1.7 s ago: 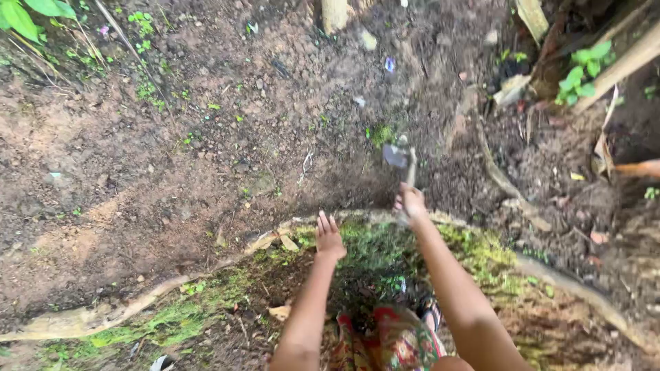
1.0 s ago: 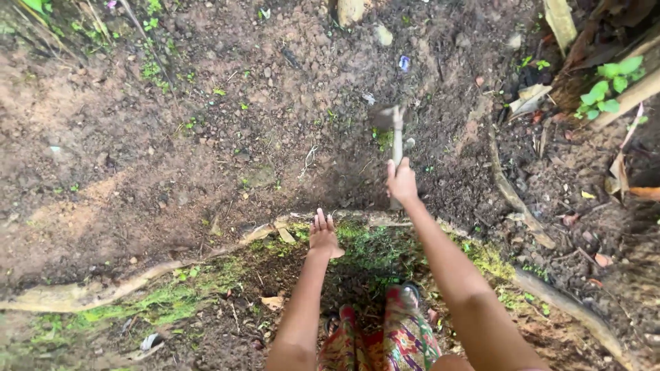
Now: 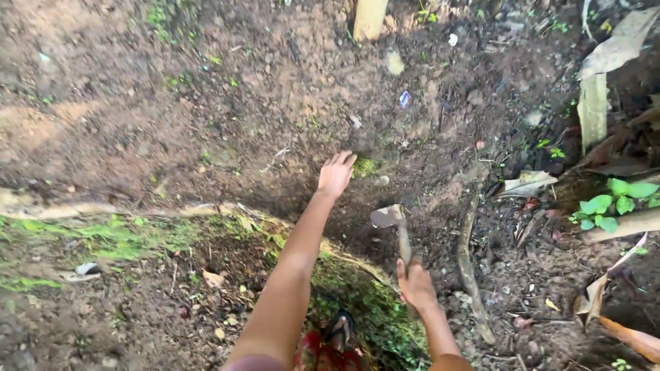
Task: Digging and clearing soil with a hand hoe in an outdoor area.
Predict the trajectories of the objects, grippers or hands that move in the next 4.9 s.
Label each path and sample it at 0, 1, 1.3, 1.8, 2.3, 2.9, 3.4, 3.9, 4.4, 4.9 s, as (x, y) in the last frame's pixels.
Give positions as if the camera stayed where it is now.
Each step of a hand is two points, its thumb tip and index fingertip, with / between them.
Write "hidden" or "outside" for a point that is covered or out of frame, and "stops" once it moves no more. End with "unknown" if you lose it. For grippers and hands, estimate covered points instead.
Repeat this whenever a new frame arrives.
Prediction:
hand hoe with wooden handle: (403, 240) (392, 238) (387, 237) (386, 238) (384, 236) (386, 237) (418, 228) (426, 182) (356, 128) (352, 141)
left hand: (352, 169)/(355, 155) (330, 173)/(327, 176) (346, 182)/(340, 179) (340, 183)/(338, 186) (358, 179)/(354, 179) (343, 187)/(334, 173) (305, 188)/(303, 191) (293, 231)/(278, 207) (288, 233)/(277, 208) (294, 236)/(282, 214)
right hand: (398, 260)/(407, 269) (390, 258)/(399, 264) (384, 259)/(395, 264) (383, 259)/(391, 265) (381, 258)/(389, 263) (383, 259)/(390, 265) (406, 240)/(398, 250) (416, 193)/(401, 196) (343, 152)/(342, 157) (343, 158)/(343, 163)

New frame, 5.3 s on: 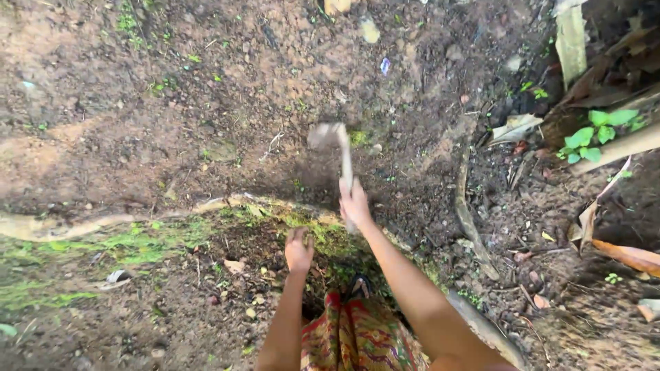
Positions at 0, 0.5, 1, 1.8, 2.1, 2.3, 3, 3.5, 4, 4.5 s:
hand hoe with wooden handle: (345, 163) (401, 200) (384, 215) (438, 186) (375, 230) (402, 212) (376, 204) (369, 239) (375, 247) (443, 232)
left hand: (311, 237)/(307, 224) (306, 243)/(298, 221) (349, 243)/(348, 216) (348, 241)/(342, 219) (373, 242)/(362, 240) (392, 228)/(394, 237) (373, 231)/(369, 233) (381, 270)/(381, 268) (383, 275)/(380, 277) (400, 234)/(386, 213)
right hand: (341, 181)/(344, 188) (394, 225)/(392, 220) (387, 231)/(383, 240) (423, 194)/(417, 198) (366, 261)/(367, 264) (381, 248)/(383, 241) (366, 231)/(358, 234) (371, 271)/(366, 275) (372, 280)/(368, 276) (428, 243)/(422, 250)

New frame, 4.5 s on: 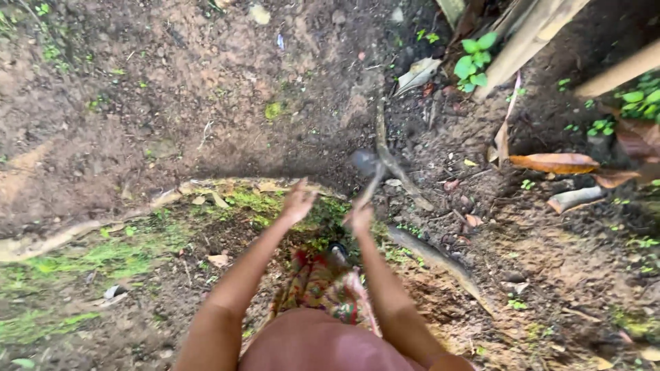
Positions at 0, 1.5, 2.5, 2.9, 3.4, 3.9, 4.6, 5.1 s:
hand hoe with wooden handle: (371, 183) (263, 166) (156, 103) (135, 74) outside outside outside outside
left hand: (317, 190)/(305, 174) (175, 264)/(173, 259) (101, 165)/(73, 137) (94, 116)/(67, 101) (98, 112)/(76, 98) (96, 112)/(76, 97) (116, 114)/(94, 100) (122, 114)/(99, 100)
right hand: (360, 196)/(357, 204) (261, 177)/(260, 189) (152, 121)/(162, 127) (137, 94)/(150, 101) outside outside outside outside

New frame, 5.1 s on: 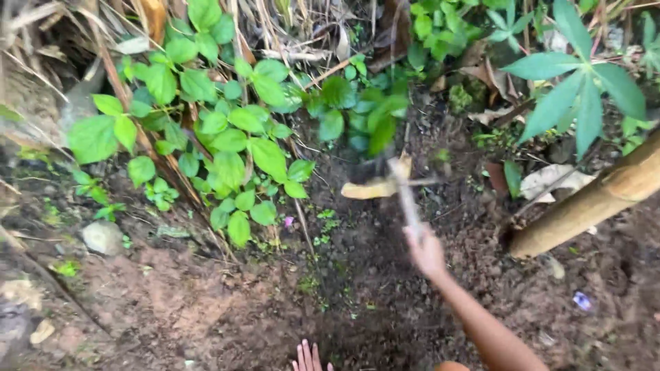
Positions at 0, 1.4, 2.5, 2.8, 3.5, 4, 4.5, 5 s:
hand hoe with wooden handle: (405, 196) (255, 167) (230, 144) (267, 221) (259, 162) (250, 216) (290, 211) (385, 271)
long orange-yellow leaf: (377, 185) (400, 168) stops
left hand: (331, 352)/(310, 332) (324, 349)/(306, 331) (323, 351)/(306, 333) (321, 355)/(304, 337) (321, 351)/(303, 333) (318, 351)/(301, 333) (317, 355)/(300, 336) outside
right hand: (410, 224)/(413, 224) (271, 199)/(282, 194) (233, 168)/(240, 178) (279, 251)/(287, 261) (266, 201)/(266, 214) (263, 247)/(268, 249) (296, 245)/(306, 250) (376, 313)/(379, 316)

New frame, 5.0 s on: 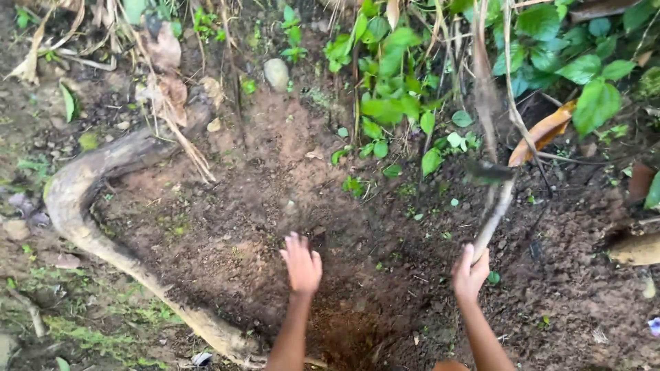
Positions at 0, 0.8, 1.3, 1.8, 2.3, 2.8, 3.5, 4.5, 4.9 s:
hand hoe with wooden handle: (495, 214) (325, 76) (325, 31) (323, 37) (330, 85) (331, 98) (327, 90) stops
left hand: (313, 248)/(300, 233) (260, 256)/(241, 240) stops
right hand: (468, 244)/(468, 249) (316, 117)/(320, 114) (320, 66)/(339, 71) (320, 81)/(338, 89) (332, 115)/(348, 119) (323, 136)/(331, 140) (320, 127)/(330, 132) (306, 125)/(315, 130) (305, 125)/(315, 129)

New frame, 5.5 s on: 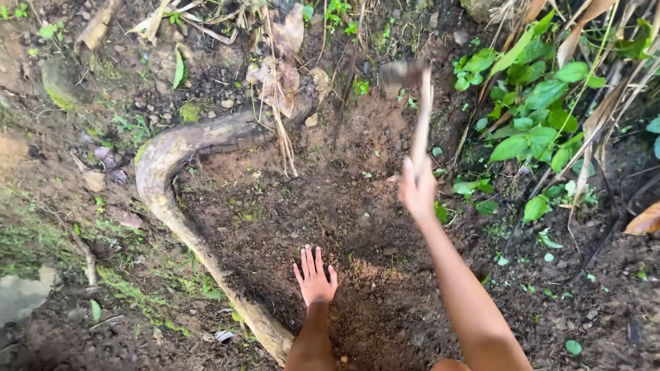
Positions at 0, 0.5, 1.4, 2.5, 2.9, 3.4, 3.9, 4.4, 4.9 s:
hand hoe with wooden handle: (423, 115) (356, 191) (224, 63) (309, 18) (356, 103) (448, 199) outside (443, 75) (458, 124)
crumpled dry brown leaf: (280, 66) (280, 66) (280, 66) (281, 68) (338, 123) (429, 223) (417, 220) stops
right hand: (404, 161)/(408, 159) (354, 214)/(356, 214) (205, 73)/(213, 71) (319, 38)/(320, 52) (374, 127)/(380, 117) (464, 208)/(483, 213) outside (451, 96)/(463, 97) (463, 155)/(467, 155)

